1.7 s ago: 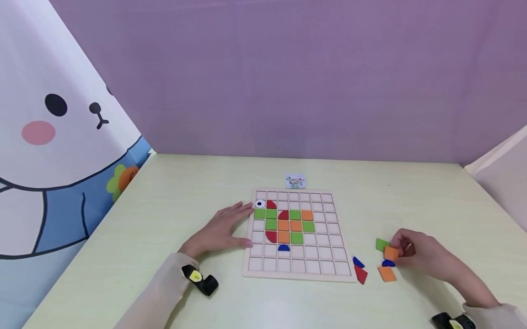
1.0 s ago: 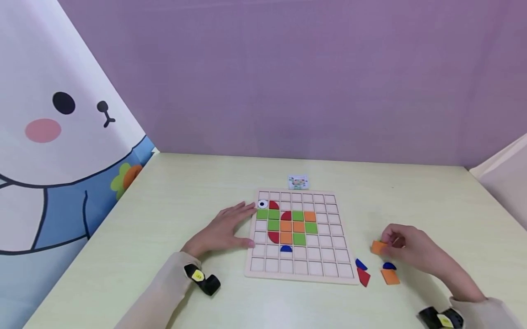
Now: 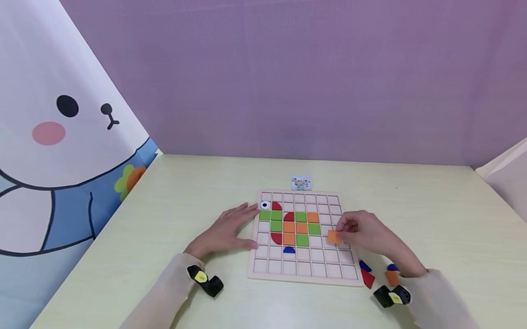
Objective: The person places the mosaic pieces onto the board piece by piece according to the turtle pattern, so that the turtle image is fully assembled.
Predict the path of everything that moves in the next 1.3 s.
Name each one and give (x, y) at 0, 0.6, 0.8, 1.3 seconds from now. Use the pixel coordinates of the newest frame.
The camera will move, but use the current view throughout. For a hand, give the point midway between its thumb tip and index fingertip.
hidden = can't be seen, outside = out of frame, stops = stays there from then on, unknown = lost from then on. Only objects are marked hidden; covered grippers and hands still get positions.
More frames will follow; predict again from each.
orange square tile: (335, 237) (321, 238) (318, 240) hidden
right hand: (335, 236) (321, 236) (319, 237) unknown

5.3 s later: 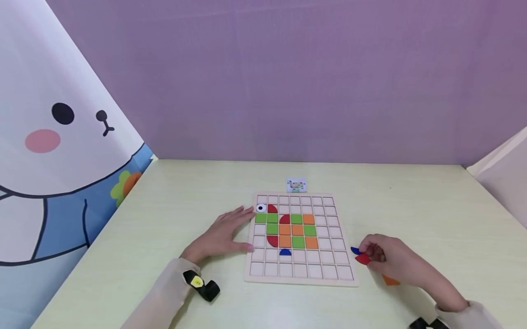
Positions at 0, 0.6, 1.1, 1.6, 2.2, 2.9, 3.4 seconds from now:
red quarter-circle tile: (363, 260) (359, 254) (359, 255) (360, 256) (356, 238) (338, 219) hidden
right hand: (362, 263) (357, 258) (356, 259) (355, 261) (348, 244) (332, 220) unknown

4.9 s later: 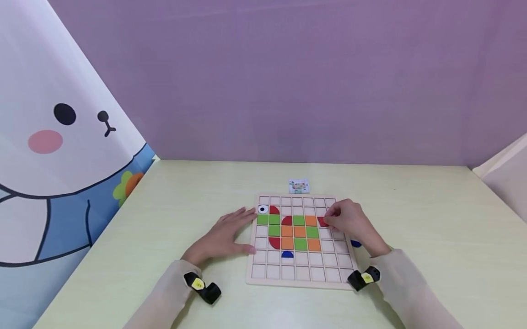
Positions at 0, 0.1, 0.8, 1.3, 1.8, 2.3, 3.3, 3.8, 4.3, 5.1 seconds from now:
orange square tile: hidden hidden hidden hidden (394, 281) (394, 281) (377, 255) (377, 247) (381, 249) (369, 242)
green square tile: hidden hidden hidden (386, 251) (386, 251) (386, 251) (376, 244) (372, 235) (367, 233) (367, 233)
blue semicircle tile: hidden hidden hidden (390, 265) (390, 265) (390, 265) (367, 249) (362, 248) stops
right hand: (322, 219) (322, 220) (322, 221) (340, 220) (368, 233) (382, 256) (372, 252) (374, 247) (378, 253) (366, 244)

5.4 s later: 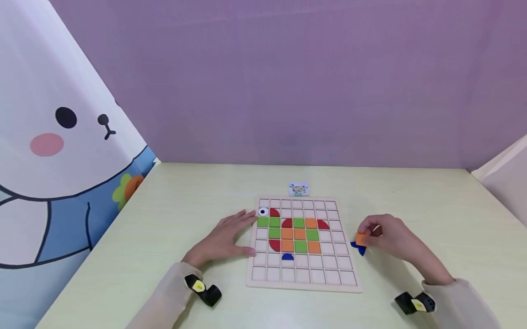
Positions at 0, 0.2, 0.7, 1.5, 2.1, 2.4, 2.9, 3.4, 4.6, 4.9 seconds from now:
orange square tile: (362, 239) (354, 236) (337, 234) (326, 235) stops
right hand: (358, 240) (352, 236) (335, 231) (323, 232) (323, 234) (323, 234) (325, 230) (350, 227) (365, 240) (363, 236)

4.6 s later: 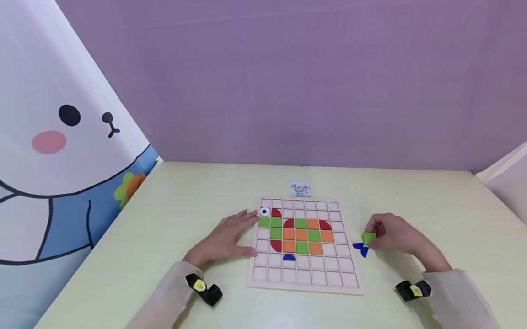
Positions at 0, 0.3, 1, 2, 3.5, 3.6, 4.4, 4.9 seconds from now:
green square tile: (369, 239) (368, 237) (351, 239) (331, 248) stops
right hand: (368, 242) (366, 239) (348, 237) (330, 246) (339, 245) (343, 247) (363, 256) (361, 260)

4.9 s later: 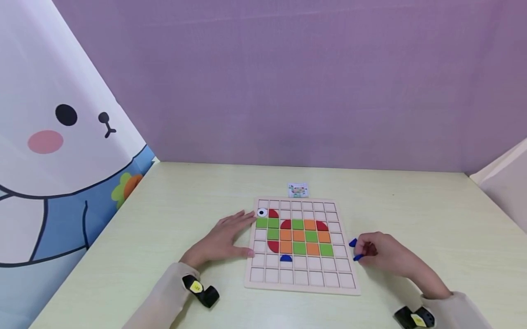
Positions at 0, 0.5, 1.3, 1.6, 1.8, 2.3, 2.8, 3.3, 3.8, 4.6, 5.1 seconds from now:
blue semicircle tile: (352, 243) (352, 243) (352, 243) (352, 243) (352, 243) (352, 243) (352, 243) (352, 243) (353, 244) (352, 241) (340, 234)
blue semicircle tile: (358, 257) (352, 250) (330, 259) stops
right hand: (357, 260) (352, 254) (328, 260) (326, 261) (326, 261) (326, 264) (329, 260) (353, 242) (350, 247) (350, 242) (339, 234)

